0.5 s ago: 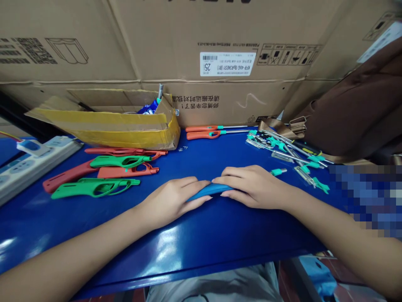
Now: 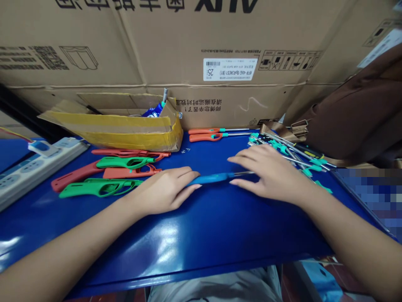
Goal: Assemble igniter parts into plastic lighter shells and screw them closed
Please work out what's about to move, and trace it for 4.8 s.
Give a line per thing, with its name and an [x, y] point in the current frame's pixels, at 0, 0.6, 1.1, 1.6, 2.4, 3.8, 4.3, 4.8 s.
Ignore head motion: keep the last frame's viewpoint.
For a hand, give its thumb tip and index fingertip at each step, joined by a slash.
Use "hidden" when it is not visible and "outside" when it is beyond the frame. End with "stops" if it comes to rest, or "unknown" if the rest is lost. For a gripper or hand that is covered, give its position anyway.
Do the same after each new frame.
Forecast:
blue utility lighter: [214, 178] [207, 167] [215, 176] [216, 177] [215, 130] [210, 132] stops
green lighter shell half: [106, 182] [106, 182] [106, 182] [106, 182] [106, 182] hidden [198, 206] [210, 191]
green lighter shell half: [93, 190] [93, 190] [93, 190] [93, 190] [93, 190] [61, 191] [218, 207] [222, 198]
left hand: [198, 187]/[201, 178] [186, 174]/[191, 170] [202, 182]/[195, 196] [203, 186]/[206, 184] [203, 133]/[203, 131] [127, 187]/[142, 190] [186, 208]/[198, 181] [194, 181]/[200, 181]
right hand: [233, 182]/[230, 163] [249, 165]/[248, 165] [234, 179]/[230, 177] [233, 179]/[232, 178] [245, 153]/[241, 145] [243, 162]/[241, 152] [239, 163]/[238, 156] [234, 195]/[231, 176]

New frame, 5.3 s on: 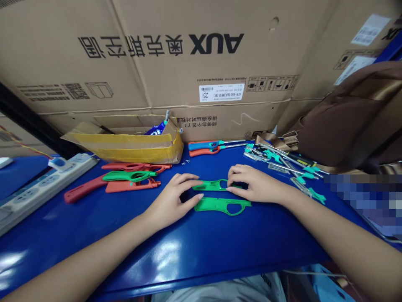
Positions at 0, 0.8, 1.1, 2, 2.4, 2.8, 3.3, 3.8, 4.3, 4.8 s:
green lighter shell half: [212, 185] [222, 170] [212, 213] [212, 203] [209, 203] [206, 201] [203, 200] stops
green lighter shell half: [220, 206] [211, 197] [208, 188] [199, 185] stops
metal igniter tube with teal tip: hidden hidden hidden hidden hidden [271, 151] [235, 163] [234, 174] [233, 179] [236, 185]
clear plastic insert: hidden hidden hidden [241, 162] [225, 172] stops
left hand: [203, 195]/[206, 186] [200, 201]/[207, 195] [199, 191]/[204, 184] [199, 209]/[209, 199] [199, 211]/[208, 200] [199, 210]/[204, 199] [195, 208]/[201, 199] [195, 209]/[199, 200] [198, 195]/[196, 189] [199, 194]/[200, 190]
right hand: [228, 191]/[229, 191] [237, 179]/[240, 181] [228, 214]/[227, 212] [247, 165]/[248, 164] [252, 165]/[250, 161] [273, 163]/[271, 162] [239, 169]/[237, 169] [233, 174]/[233, 174] [229, 181]/[227, 183] [229, 191]/[229, 188]

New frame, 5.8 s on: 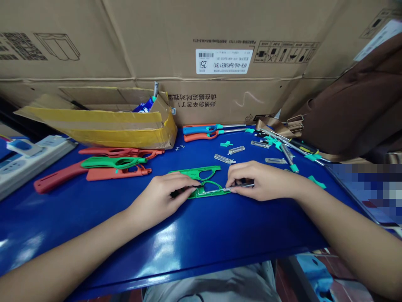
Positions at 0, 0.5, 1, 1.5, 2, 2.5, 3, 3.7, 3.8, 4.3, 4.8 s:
metal igniter tube with teal tip: [240, 186] [239, 185] [233, 185] [228, 187] [228, 188] [229, 186] [230, 187] [232, 187] [232, 186] hidden hidden
left hand: [195, 190]/[203, 187] [195, 190]/[202, 186] [203, 217]/[207, 200] [199, 205]/[207, 200] [199, 209]/[206, 203] [198, 205]/[207, 199] [195, 197]/[204, 190] [198, 188]/[205, 183] [197, 186]/[204, 183] [197, 188]/[203, 184] [200, 188]/[208, 184]
right hand: [234, 190]/[230, 193] [234, 187]/[232, 191] [226, 190]/[220, 187] [225, 192]/[220, 191] [217, 198]/[223, 191] [218, 188]/[219, 189] [222, 199]/[223, 198] [222, 188]/[218, 185] [223, 188]/[218, 185] [220, 188]/[215, 188] [216, 194]/[211, 189]

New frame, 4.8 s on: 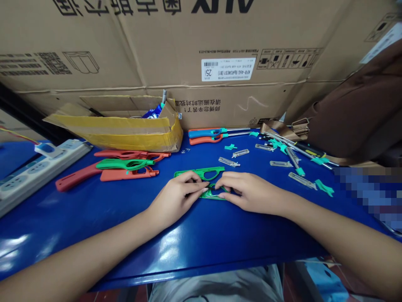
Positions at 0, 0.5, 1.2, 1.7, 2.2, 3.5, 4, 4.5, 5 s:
teal plastic trigger: hidden hidden hidden hidden [283, 147] [224, 179] [213, 189] [215, 184] [215, 187]
left hand: [205, 189]/[213, 185] [208, 202]/[219, 187] [210, 202]/[214, 192] [205, 199]/[210, 188] [203, 198]/[206, 190] [205, 199]/[209, 201] [198, 193]/[203, 188] [205, 199]/[211, 196] [205, 198]/[211, 197]
right hand: [221, 196]/[215, 191] [217, 194]/[216, 192] [219, 192]/[219, 193] [231, 168]/[230, 170] [279, 150]/[281, 147] [230, 184]/[233, 184] [221, 190]/[219, 193] [221, 185]/[223, 189] [220, 188]/[223, 193]

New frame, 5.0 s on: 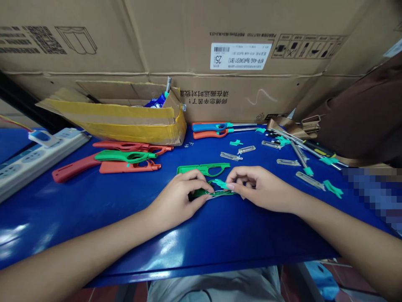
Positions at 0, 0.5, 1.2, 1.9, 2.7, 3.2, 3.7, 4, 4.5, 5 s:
metal igniter tube with teal tip: hidden hidden [230, 192] hidden hidden hidden hidden hidden hidden [243, 193]
teal plastic trigger: [220, 184] [220, 185] [219, 184] [219, 184] [218, 191] stops
left hand: [209, 195]/[216, 194] [211, 195]/[220, 191] [209, 196]/[219, 198] [204, 191]/[206, 184] [207, 199]/[212, 190] [209, 200]/[212, 191] [209, 200]/[212, 190] [209, 200]/[212, 190] [210, 199]/[212, 189] [209, 200]/[219, 186]
right hand: [225, 185]/[228, 190] [226, 186]/[227, 191] [226, 186]/[228, 191] [230, 186]/[227, 189] [228, 192]/[227, 196] [229, 193]/[227, 196] [230, 191]/[227, 193] [227, 191]/[225, 193] [228, 192]/[227, 194] [231, 197]/[230, 195]

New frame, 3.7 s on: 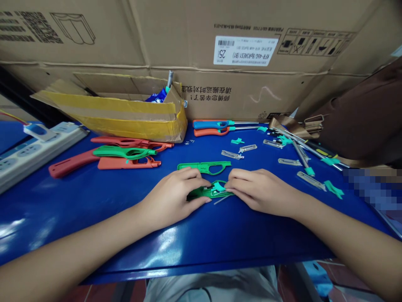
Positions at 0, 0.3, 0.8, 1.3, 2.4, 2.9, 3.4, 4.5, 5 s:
metal igniter tube with teal tip: hidden hidden hidden [244, 192] [246, 190] [247, 189] [246, 189] [261, 173] [258, 171]
left hand: [209, 199]/[213, 189] [210, 198]/[213, 188] [210, 198]/[213, 188] [209, 198]/[220, 184] [209, 198]/[219, 183] [209, 198]/[218, 182] [209, 195]/[218, 194] [210, 195]/[224, 191] [212, 202]/[227, 193]

